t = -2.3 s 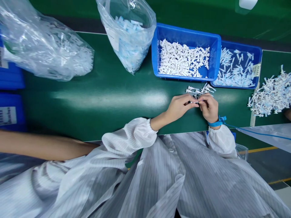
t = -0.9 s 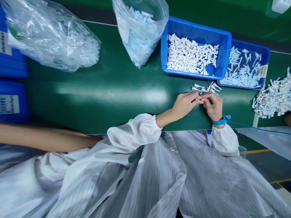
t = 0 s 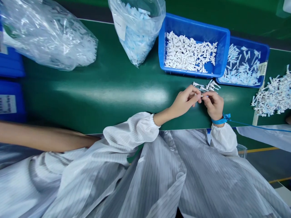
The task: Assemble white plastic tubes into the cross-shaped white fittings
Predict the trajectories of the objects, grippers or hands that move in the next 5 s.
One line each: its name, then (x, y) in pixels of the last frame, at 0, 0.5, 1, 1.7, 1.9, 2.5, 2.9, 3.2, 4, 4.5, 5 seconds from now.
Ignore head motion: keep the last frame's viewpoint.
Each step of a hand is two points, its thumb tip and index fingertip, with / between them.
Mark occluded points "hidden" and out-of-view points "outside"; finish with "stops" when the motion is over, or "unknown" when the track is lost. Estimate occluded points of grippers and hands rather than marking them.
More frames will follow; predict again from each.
white cross-shaped fitting with tube: (202, 96) (201, 95) (202, 95) (203, 94) (206, 96) (219, 106) stops
left hand: (203, 96)/(199, 97) (204, 92)/(200, 97) (203, 92)/(200, 97) (204, 91)/(204, 92) (201, 89)/(202, 81) (208, 64)/(206, 63) (194, 62)/(197, 65) (193, 67)/(199, 62) (199, 71)/(197, 67) (200, 67)/(198, 68) (203, 70)/(204, 73)
right hand: (203, 97)/(200, 96) (202, 97)/(199, 98) (202, 95)/(198, 98) (202, 94)/(198, 94) (207, 94)/(206, 88) (226, 97)/(224, 92) (215, 77)/(217, 72) (223, 72)/(221, 73) (239, 65)/(231, 62) (240, 66)/(229, 61) (230, 69)/(226, 66)

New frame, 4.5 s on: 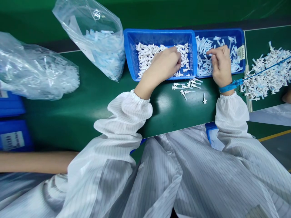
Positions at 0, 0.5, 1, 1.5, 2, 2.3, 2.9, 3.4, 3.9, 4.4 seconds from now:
white cross-shaped fitting: hidden hidden (173, 87) (176, 92) (177, 91) (177, 91) (176, 90) (176, 89) (175, 86) (176, 86)
short bluish-white plastic tube: hidden hidden (189, 85) (181, 89) (182, 89) (182, 89) (181, 88) stops
left hand: (179, 66)/(177, 67) (174, 69)/(176, 70) (172, 88)/(171, 87) (180, 96)/(178, 92) (179, 94)/(178, 91) (180, 92)/(178, 91) (179, 91)/(178, 92) (179, 91)/(178, 91) (174, 85)/(177, 85) (176, 89)/(177, 86)
right hand: (213, 55)/(203, 52) (204, 60)/(202, 58) (184, 86)/(185, 89) (181, 89)/(177, 89) (181, 89)/(178, 90) (180, 89)/(178, 90) (178, 89)/(176, 91) (178, 88)/(176, 87) (180, 88)/(178, 87) (182, 88)/(179, 89)

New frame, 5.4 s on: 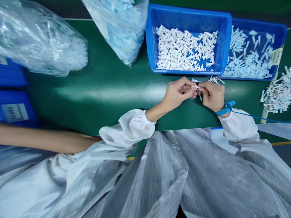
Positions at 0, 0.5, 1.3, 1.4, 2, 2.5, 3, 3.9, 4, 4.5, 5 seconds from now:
small heap of assembled white fittings: (207, 82) (207, 82) (214, 85) (215, 87) (218, 97) (213, 102) (203, 99) (245, 100) (254, 96) (267, 96) hidden
left hand: (197, 90)/(194, 88) (198, 88)/(199, 85) (204, 106)/(210, 87) (206, 107)/(213, 86) (210, 107)/(221, 92) (209, 96)/(220, 91) (200, 86)/(210, 81) (196, 83)/(202, 69) (197, 83)/(203, 72) (199, 84)/(201, 74) (199, 85)/(205, 81)
right hand: (199, 87)/(195, 92) (200, 87)/(197, 90) (224, 93)/(227, 83) (220, 93)/(224, 79) (220, 103)/(221, 88) (204, 113)/(212, 94) (189, 112)/(192, 94) (234, 103)/(234, 97) (242, 101)/(241, 95) (255, 96)/(256, 92) (223, 66)/(234, 37)

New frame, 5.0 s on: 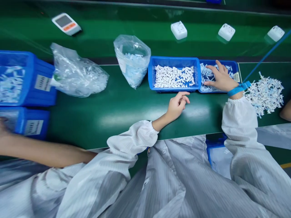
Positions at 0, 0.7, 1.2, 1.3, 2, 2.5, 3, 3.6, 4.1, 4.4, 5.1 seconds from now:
handful of bluish-white plastic tubes: hidden hidden hidden hidden hidden hidden hidden (219, 74) (217, 77) (217, 80) hidden
left hand: (185, 98)/(189, 95) (186, 101)/(191, 100) (191, 114)/(195, 116) (191, 118)/(194, 119) (192, 120)/(191, 121) (192, 83)/(192, 77) (188, 80)/(188, 81) (185, 76)/(191, 75) (198, 84)/(199, 78) (196, 109)/(194, 105) (186, 105)/(189, 101)
right hand: (202, 85)/(205, 67) (202, 77)/(203, 73) (207, 77)/(204, 75) (207, 77)/(204, 76) (203, 75)/(200, 76) (205, 75)/(202, 74) (211, 72)/(211, 71) (221, 63)/(220, 67) (219, 62)/(220, 75) (214, 67)/(216, 75) (191, 101)/(189, 111)

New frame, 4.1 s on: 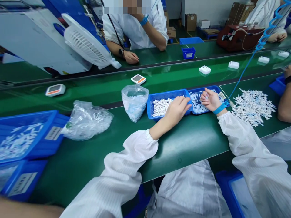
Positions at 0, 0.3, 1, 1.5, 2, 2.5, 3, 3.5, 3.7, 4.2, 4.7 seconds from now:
handful of bluish-white plastic tubes: (206, 97) (206, 99) hidden hidden (193, 122) (193, 123) (192, 116) hidden hidden hidden hidden
left hand: (190, 106)/(190, 101) (195, 129)/(192, 125) (185, 127)/(187, 123) (184, 126)/(183, 127) (184, 127)/(187, 125) (181, 124)/(185, 121) (184, 124)/(183, 123) stops
right hand: (203, 87)/(207, 95) (200, 91)/(203, 96) (187, 121)/(189, 131) (186, 113)/(190, 122) (187, 120)/(192, 124) (187, 119)/(187, 123) (186, 117)/(189, 119) (187, 120)/(187, 121) stops

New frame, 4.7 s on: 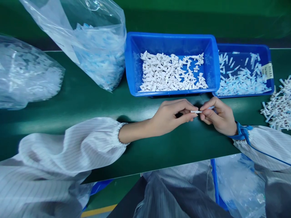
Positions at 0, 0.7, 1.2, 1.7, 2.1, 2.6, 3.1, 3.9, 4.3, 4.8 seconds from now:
short bluish-white plastic tube: (209, 108) (208, 109) (207, 108) (205, 108) (203, 113) (204, 116) (203, 113) (198, 112) (198, 111) (203, 108)
left hand: (199, 116)/(198, 113) (196, 118)/(197, 116) (200, 115)/(197, 113) (199, 109)/(197, 112) (200, 109)/(193, 113) (200, 121)/(198, 119) (201, 117)/(197, 116) (201, 117)/(196, 117) (203, 116)/(197, 115) (203, 114)/(194, 108)
right hand: (202, 110)/(201, 110) (200, 111)/(199, 111) (199, 109)/(198, 110) (200, 110)/(198, 111) (198, 116)/(196, 119) (202, 117)/(200, 124) (201, 116)/(198, 119) (198, 115)/(194, 117) (199, 113)/(194, 115) (202, 113)/(195, 108)

